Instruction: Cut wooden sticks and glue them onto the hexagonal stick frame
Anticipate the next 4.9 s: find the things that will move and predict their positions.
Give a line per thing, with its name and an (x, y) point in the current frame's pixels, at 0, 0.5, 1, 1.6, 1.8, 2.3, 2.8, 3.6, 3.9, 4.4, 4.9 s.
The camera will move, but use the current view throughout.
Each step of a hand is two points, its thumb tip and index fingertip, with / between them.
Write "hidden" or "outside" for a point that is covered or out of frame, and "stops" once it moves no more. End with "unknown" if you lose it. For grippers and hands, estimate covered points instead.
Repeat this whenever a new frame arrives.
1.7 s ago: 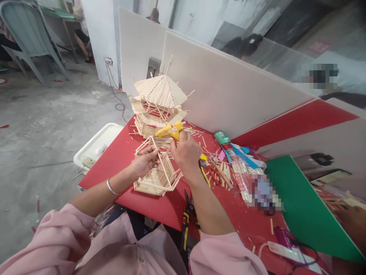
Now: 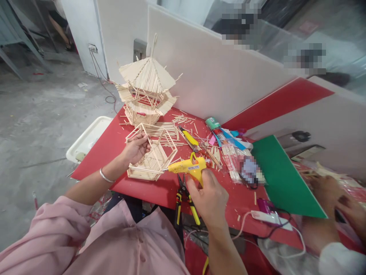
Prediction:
yellow hot glue gun: (193, 167) (192, 166) (192, 166) (193, 166) (194, 166) (193, 166) (193, 166) (193, 167) (194, 167) (196, 167) (218, 181)
left hand: (150, 136)/(149, 137) (149, 136)/(149, 137) (150, 136)/(149, 137) (149, 136)/(149, 137) (148, 136)/(149, 137) (149, 136)/(149, 137) (149, 137)/(148, 138) (149, 137)/(149, 138) (148, 136)/(149, 137) (138, 144)/(146, 145) (123, 173)/(123, 164)
right hand: (193, 176)/(197, 173) (193, 175)/(196, 171) (191, 174)/(196, 171) (191, 173)/(196, 173) (191, 173)/(197, 175) (189, 172)/(196, 176) (190, 173)/(196, 176) (190, 174)/(196, 177) (190, 174)/(197, 179) (189, 174)/(197, 180) (210, 185)/(218, 196)

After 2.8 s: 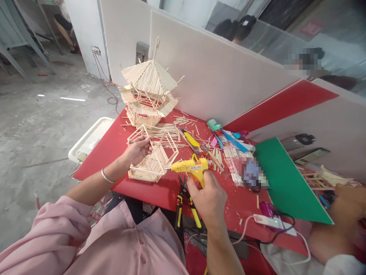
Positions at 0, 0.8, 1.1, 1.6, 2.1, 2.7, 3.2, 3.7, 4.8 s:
yellow hot glue gun: (194, 168) (195, 169) (195, 169) (197, 169) (219, 183) (223, 192) (225, 194) stops
left hand: (151, 138)/(150, 139) (150, 138)/(150, 139) (149, 138)/(151, 138) (140, 145)/(147, 146) (124, 174)/(125, 165) (135, 178)/(136, 178) (151, 189)/(156, 187) (152, 188)/(155, 190) (153, 188)/(156, 190)
right hand: (191, 174)/(197, 178) (191, 176)/(198, 179) (191, 176)/(198, 181) (190, 176)/(198, 182) (211, 187)/(220, 199) (218, 193)/(227, 198) (185, 195)/(187, 184) (157, 187)/(161, 175) (158, 186)/(158, 177)

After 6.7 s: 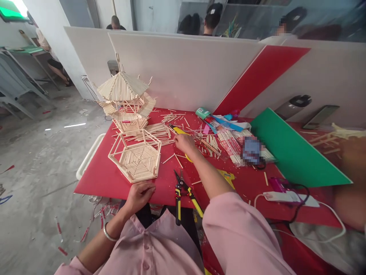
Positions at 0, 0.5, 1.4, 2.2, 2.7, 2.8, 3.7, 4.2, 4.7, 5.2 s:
thin wooden stick: hidden hidden (139, 218) (127, 187) (128, 181) stops
left hand: (154, 188)/(156, 189) (153, 186)/(155, 188) (153, 208)/(154, 195) (136, 183)/(140, 187) (137, 176)/(141, 182) (137, 176)/(141, 182) (128, 182)/(130, 192) (126, 182)/(125, 181) (127, 179)/(126, 180) (127, 179)/(126, 181)
right hand: (177, 140)/(175, 141) (178, 139)/(176, 139) (119, 244)/(121, 249) (150, 180)/(150, 184) (149, 174)/(149, 179) stops

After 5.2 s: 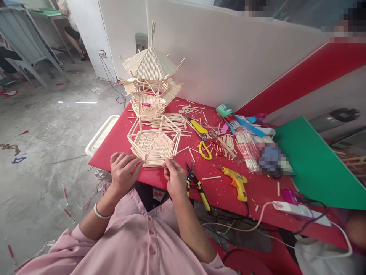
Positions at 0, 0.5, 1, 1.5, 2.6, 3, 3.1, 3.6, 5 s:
black and yellow snips: (192, 180) (192, 180) (192, 180) (192, 180) (210, 194) (202, 184) (202, 183) (199, 182) (213, 191)
thin wooden stick: (144, 161) (144, 161) (144, 161) (144, 161) (208, 160) (212, 160) (216, 165) (214, 167) (191, 159)
left hand: (142, 161)/(141, 162) (142, 161)/(142, 162) (142, 161)/(142, 162) (142, 161)/(142, 163) (199, 164)/(198, 166) (204, 164)/(203, 165) (205, 166)/(204, 169) (203, 168)/(203, 171) (193, 163)/(194, 159)
right hand: (166, 159)/(164, 164) (167, 159)/(165, 165) (166, 159)/(164, 163) (167, 159)/(164, 165) (198, 214)/(198, 191) (203, 202)/(207, 178) (202, 200)/(207, 176) (201, 199)/(199, 178) (223, 223)/(201, 200)

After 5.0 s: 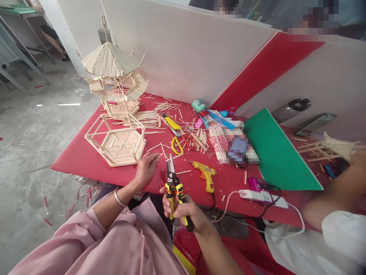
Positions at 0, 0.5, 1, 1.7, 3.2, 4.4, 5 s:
black and yellow snips: (173, 185) (173, 199) (163, 179) (155, 187) (153, 191) (160, 196) (158, 193)
thin wooden stick: (158, 156) (155, 169) (142, 176) (143, 180) (139, 182) (141, 176) (142, 174)
left hand: (159, 159)/(161, 155) (157, 167)/(158, 168) (145, 172)/(148, 169) (147, 178)/(152, 180) (144, 179)/(148, 183) (141, 172)/(141, 171) (140, 172)/(142, 173)
right hand: (177, 216)/(162, 195) (180, 227)/(164, 207) (162, 192)/(167, 172) (154, 203)/(159, 180) (153, 208)/(154, 186) (157, 212)/(159, 188) (153, 214)/(153, 194)

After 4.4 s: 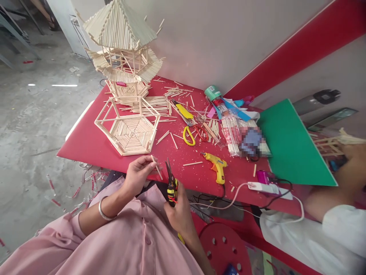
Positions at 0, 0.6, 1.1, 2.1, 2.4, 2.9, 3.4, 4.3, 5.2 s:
black and yellow snips: (172, 186) (172, 183) (173, 178) (168, 175) (167, 175) (167, 175) (166, 175) (168, 175) (164, 177)
left hand: (157, 163)/(155, 161) (155, 163)/(156, 164) (162, 168)/(160, 161) (165, 171)/(163, 158) (165, 171)/(163, 157) (166, 172)/(164, 157) (165, 171)/(163, 157) (161, 172)/(163, 159) (158, 171)/(165, 164)
right hand: (169, 201)/(172, 179) (167, 203)/(166, 185) (169, 196)/(169, 176) (166, 191)/(167, 172) (166, 191)/(168, 171) (166, 191)/(167, 171) (165, 189)/(167, 171) (166, 192)/(168, 174) (163, 194)/(163, 179)

